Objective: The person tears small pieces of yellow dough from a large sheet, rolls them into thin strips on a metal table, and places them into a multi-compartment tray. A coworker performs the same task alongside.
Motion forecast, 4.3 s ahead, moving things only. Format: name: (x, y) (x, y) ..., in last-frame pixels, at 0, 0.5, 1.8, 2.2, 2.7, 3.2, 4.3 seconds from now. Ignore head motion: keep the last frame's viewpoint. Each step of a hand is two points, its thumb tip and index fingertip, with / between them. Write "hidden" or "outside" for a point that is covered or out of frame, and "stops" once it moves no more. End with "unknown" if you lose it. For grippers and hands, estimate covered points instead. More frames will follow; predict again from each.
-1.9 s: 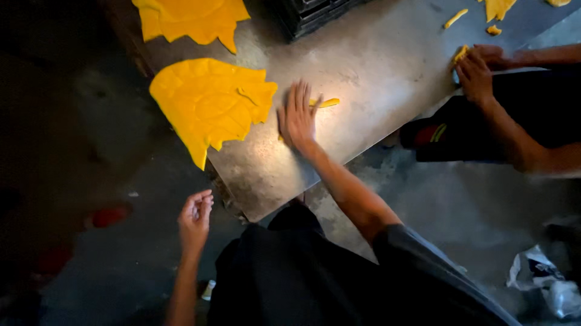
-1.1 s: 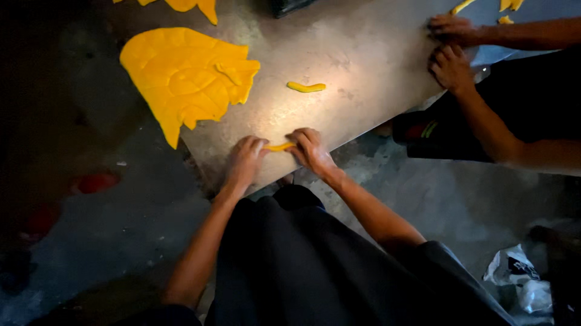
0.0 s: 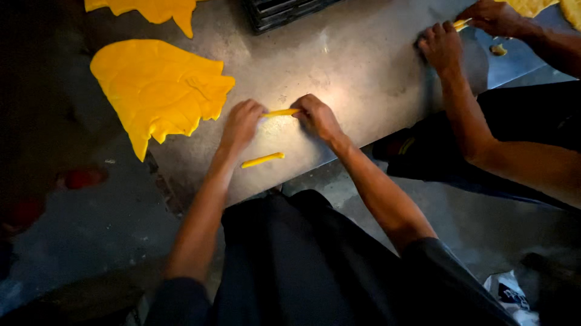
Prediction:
large yellow dough sheet: (158, 90) (158, 90) (158, 90) (158, 90) (158, 90) (158, 90) (167, 81)
thin yellow dough strip: (262, 160) (262, 160) (251, 159) (270, 136) (260, 115) hidden outside
thin yellow dough strip: (281, 112) (258, 148) (249, 152) (268, 129) (259, 110) hidden outside
left hand: (261, 122)/(263, 115) (234, 166)/(231, 154) (222, 174)/(220, 160) (247, 143)/(244, 131) (242, 138)/(233, 117) (175, 177)/(166, 169) (136, 219)/(136, 213)
right hand: (292, 119)/(291, 110) (275, 157)/(272, 145) (274, 158)/(272, 145) (281, 148)/(276, 124) (267, 113)/(257, 99) outside (202, 86)/(195, 68)

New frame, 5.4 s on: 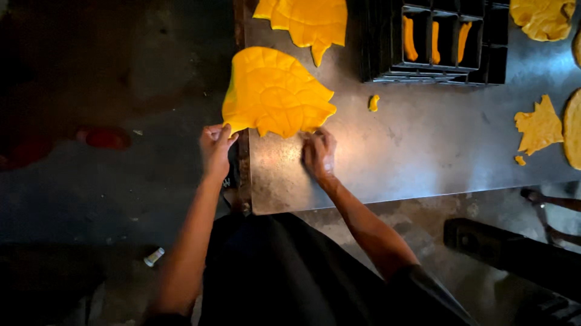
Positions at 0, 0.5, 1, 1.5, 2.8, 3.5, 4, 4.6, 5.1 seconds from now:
short yellow dough roll: hidden hidden (268, 157) (323, 191) hidden (350, 175) (365, 156) (363, 176) (367, 175)
left hand: (232, 129)/(227, 129) (217, 142)/(212, 137) (247, 120)/(243, 110) (302, 163)/(315, 163) (327, 162)/(325, 163) (304, 160)/(307, 169) (346, 174)/(340, 160) (355, 163)/(353, 158) (360, 162)/(360, 158)
right hand: (307, 145)/(306, 136) (232, 120)/(234, 125) (281, 174)/(277, 171) (331, 189)/(325, 187) (340, 157)/(337, 165) (370, 177)/(367, 171) (367, 177)/(378, 158) (373, 169)/(374, 163) (370, 167)/(372, 161)

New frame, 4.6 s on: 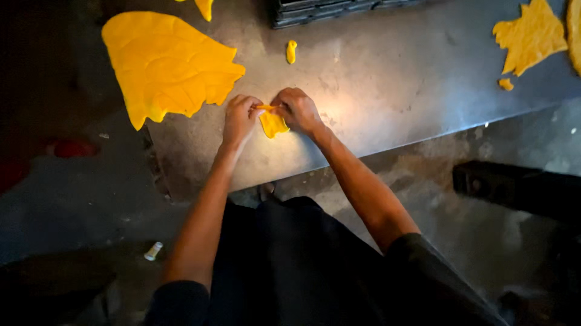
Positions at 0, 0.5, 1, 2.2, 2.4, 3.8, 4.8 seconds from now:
short yellow dough roll: (272, 121) (276, 119) (267, 98) (275, 114) (273, 120) (279, 136) (253, 68)
left hand: (262, 110)/(259, 105) (265, 106)/(263, 103) (263, 123)/(266, 116) (265, 120)/(267, 114) (266, 131)/(267, 127) (130, 168)/(133, 163) (123, 119)/(110, 110)
right hand: (276, 110)/(276, 103) (275, 109)/(274, 101) (282, 119)/(278, 112) (283, 119)/(281, 114) (283, 125)/(285, 120) (256, 123)/(277, 103) (202, 96)/(215, 83)

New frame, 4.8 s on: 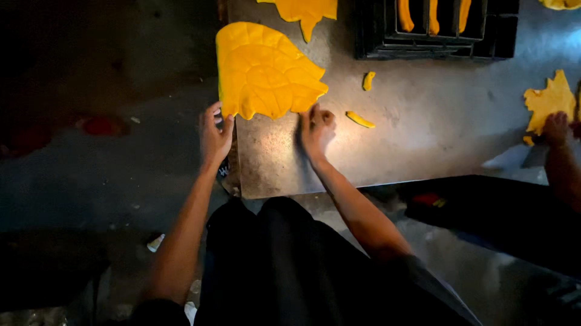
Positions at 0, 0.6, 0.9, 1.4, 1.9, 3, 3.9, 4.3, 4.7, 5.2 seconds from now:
large yellow dough sheet: (266, 72) (282, 70) (290, 63) (279, 69) (282, 51) (284, 32) (249, 43) (253, 48) (264, 43) (273, 46)
left hand: (231, 119)/(220, 106) (193, 140)/(192, 133) (212, 125)/(213, 119) (317, 102)/(315, 72) (252, 69)/(242, 49) (235, 40)/(241, 40) (211, 69)/(221, 72) (217, 72)/(225, 74) (235, 75)/(219, 56) (265, 97)/(265, 76)
right hand: (302, 115)/(317, 107) (331, 68)/(337, 64) (323, 52)/(332, 45) (316, 56)/(321, 43) (309, 86)/(320, 68) unknown

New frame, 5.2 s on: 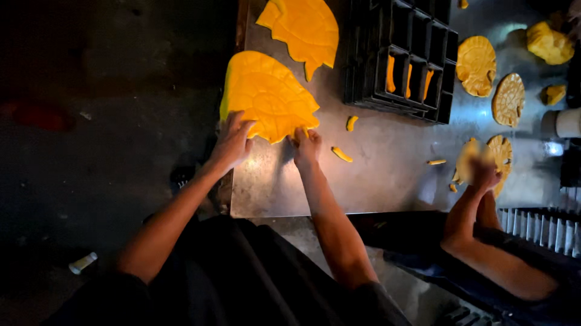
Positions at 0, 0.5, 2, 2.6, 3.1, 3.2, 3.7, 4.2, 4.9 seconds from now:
large yellow dough sheet: (267, 98) (277, 103) (311, 124) stops
small yellow dough lump: (351, 123) (351, 123) (292, 171) (302, 176) hidden hidden hidden hidden hidden
flat yellow dough piece: hidden (299, 198) (326, 189) (311, 185) (302, 180) (298, 181) (269, 173) (282, 177) (269, 166)
small yellow dough scrap: hidden hidden hidden hidden hidden hidden (353, 138) (343, 142) (310, 152)
left hand: (251, 140)/(254, 122) (291, 140)/(296, 124) (288, 166)/(288, 161) (297, 181)/(297, 171) (286, 166)/(290, 170) (284, 163)/(285, 170) (259, 167)/(259, 165) (277, 172)/(276, 169) (268, 167)/(266, 162)
right hand: (300, 127)/(303, 126) (301, 198)/(298, 194) (318, 190)/(317, 180) (313, 188)/(312, 180) (300, 185)/(301, 177) (291, 185)/(294, 178) (355, 146)/(357, 140) (284, 173)/(287, 169) (305, 153)/(309, 145)

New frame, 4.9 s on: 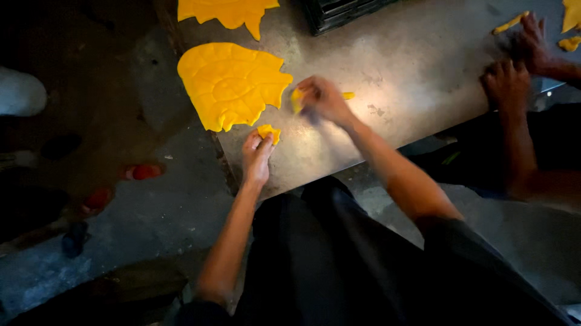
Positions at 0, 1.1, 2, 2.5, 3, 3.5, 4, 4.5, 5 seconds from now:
flat yellow dough piece: (269, 134) (304, 136) (331, 111) (342, 117) (337, 98) (318, 114) (378, 67) (342, 106) (350, 116)
left hand: (270, 135)/(269, 130) (284, 139)/(268, 125) (294, 141)/(290, 134) (342, 118)/(334, 115) (335, 94)/(329, 99) (301, 94)/(310, 107) (305, 120)/(312, 132) (334, 97)/(329, 91) (344, 124)/(343, 111)
right hand: (302, 101)/(302, 91) (307, 102)/(311, 71) (334, 110)/(336, 102) (352, 104)/(344, 110) (344, 64)/(346, 92) (329, 107)/(317, 109) (368, 106)/(371, 86) (344, 93)/(340, 84) (358, 119)/(352, 110)

